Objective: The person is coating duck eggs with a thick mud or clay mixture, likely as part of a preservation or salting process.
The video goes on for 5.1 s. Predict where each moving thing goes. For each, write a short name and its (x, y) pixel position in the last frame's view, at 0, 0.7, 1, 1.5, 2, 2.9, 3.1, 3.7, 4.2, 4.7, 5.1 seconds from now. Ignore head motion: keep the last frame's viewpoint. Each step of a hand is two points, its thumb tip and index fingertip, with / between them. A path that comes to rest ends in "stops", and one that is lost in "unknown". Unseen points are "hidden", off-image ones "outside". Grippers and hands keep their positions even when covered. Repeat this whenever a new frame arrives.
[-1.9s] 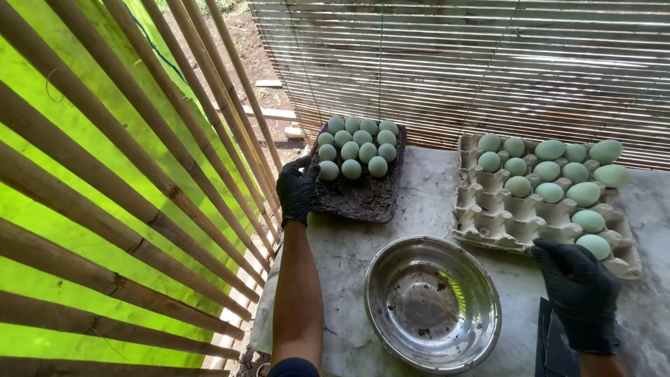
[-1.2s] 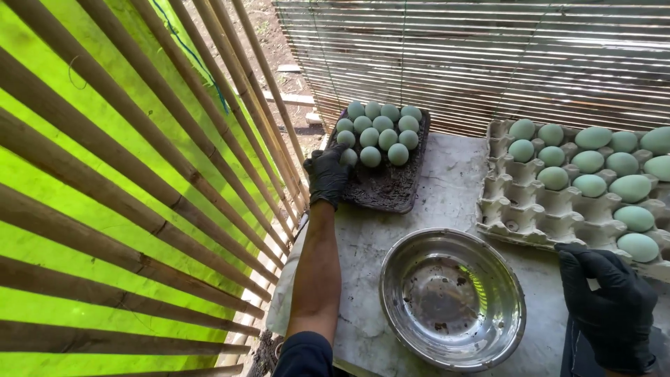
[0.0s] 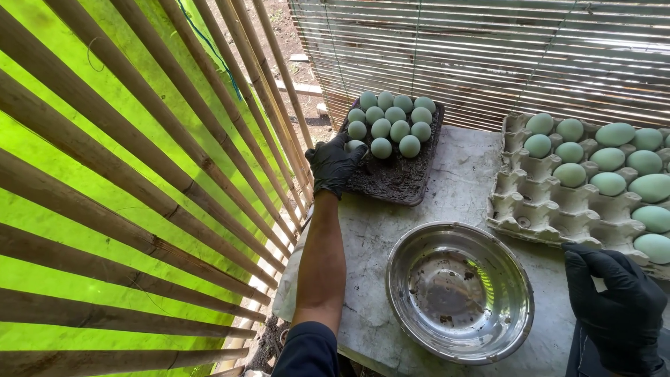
duck egg: (355, 151) (358, 152) (359, 154) (360, 155) (360, 156) (383, 176) (387, 179) (391, 178) stops
left hand: (363, 148)/(357, 131) (357, 151)/(354, 139) (352, 153)/(355, 145) (358, 155)/(357, 143) (356, 156)/(361, 140) (388, 170)/(390, 166) (394, 179)/(394, 163) (390, 172)/(390, 163) (392, 165)/(394, 165) (400, 182)/(382, 181) (404, 183)/(385, 179)
right hand: (570, 252)/(574, 250) (565, 255)/(568, 249) (561, 256)/(565, 249) (558, 259)/(563, 248) (523, 263)/(524, 247) (529, 268)/(529, 251) (530, 267)/(529, 252) (530, 269)/(530, 252) (530, 268)/(529, 252) (527, 270)/(528, 253) (525, 271)/(526, 253)

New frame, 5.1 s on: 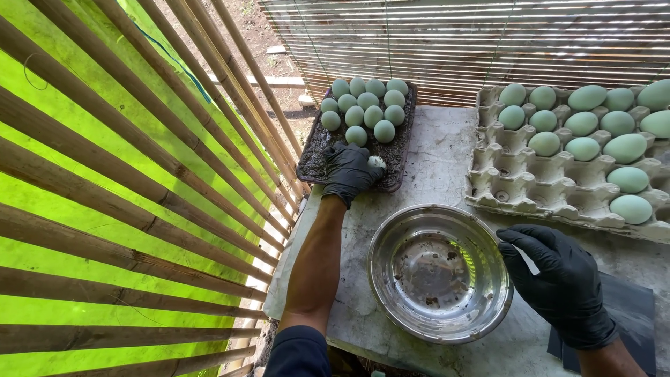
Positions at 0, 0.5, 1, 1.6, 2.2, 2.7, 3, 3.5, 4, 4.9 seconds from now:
left hand: (382, 170)/(363, 168) (378, 172)/(365, 167) (367, 164)/(371, 148) (381, 167)/(366, 168) (378, 169)/(381, 144) (383, 176)/(379, 162) (385, 178)/(381, 155) (388, 176)/(379, 146) (385, 178)/(380, 150) (376, 151)/(377, 137)

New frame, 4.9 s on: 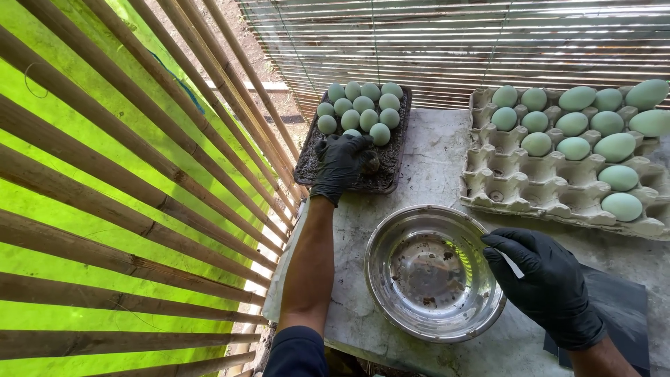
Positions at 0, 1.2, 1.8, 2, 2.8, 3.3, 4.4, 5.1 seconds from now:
duck egg: (368, 163) (358, 163) (340, 160) (342, 161) (332, 161) (334, 157) (368, 167) (374, 168)
left hand: (372, 153)/(372, 139) (378, 164)/(355, 157) (333, 149)/(323, 144) (364, 152)/(337, 139) (332, 155)/(320, 130) (335, 144)/(328, 153) (368, 143)/(364, 156) (385, 165)/(368, 170)

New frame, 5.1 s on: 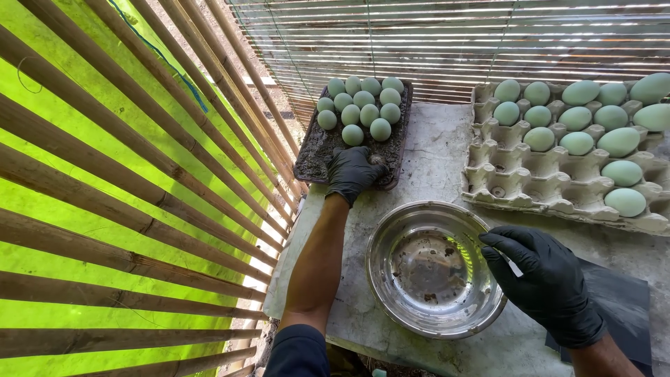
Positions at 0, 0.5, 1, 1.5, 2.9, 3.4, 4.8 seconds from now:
duck egg: (375, 164) (376, 163) (370, 159) (356, 160) (338, 158) (354, 161) (361, 162)
left hand: (386, 162)/(369, 167) (387, 169)/(372, 153) (380, 166)/(363, 150) (360, 160)/(359, 161) (321, 153)/(332, 142) (362, 156)/(355, 153) (350, 157)/(336, 136)

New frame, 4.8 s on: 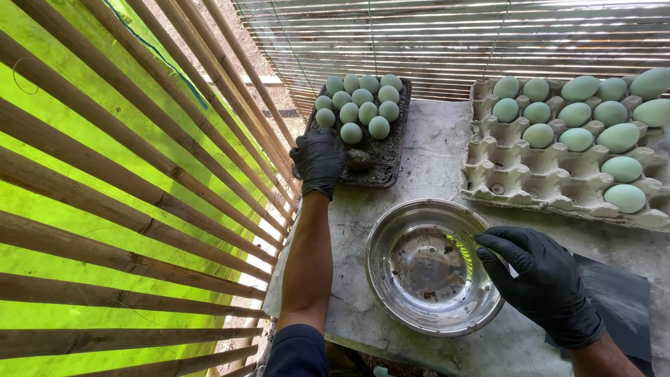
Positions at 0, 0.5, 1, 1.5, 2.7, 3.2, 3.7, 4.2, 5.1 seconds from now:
duck egg: (358, 160) (359, 159) (335, 154) (335, 155) (350, 155) (357, 157) (370, 160) stops
left hand: (347, 155)/(333, 134) (373, 161)/(348, 115) (323, 142)/(304, 118) (328, 141)/(310, 132) (356, 149)/(340, 161) (365, 149)/(345, 162) (377, 146)/(357, 165) (378, 172)/(371, 162) (379, 165)/(364, 163)

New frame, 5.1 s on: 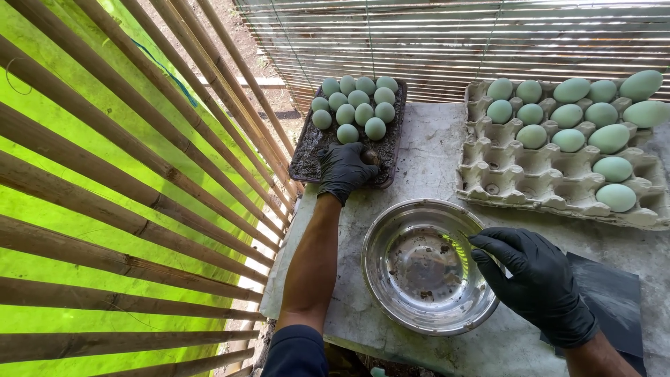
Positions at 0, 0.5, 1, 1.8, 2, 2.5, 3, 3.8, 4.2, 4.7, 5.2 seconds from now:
duck egg: (370, 159) (368, 159) (369, 159) (365, 157) (365, 157) (356, 147) (387, 174) (425, 242) stops
left hand: (376, 165)/(361, 164) (375, 169)/(361, 166) (375, 166)/(360, 163) (374, 166)/(361, 164) (374, 167)/(362, 163) (365, 157)/(361, 147) (392, 185)/(392, 163) (427, 248)/(420, 240) (430, 239)/(421, 237) (418, 231)/(422, 229) (428, 243)/(417, 226)

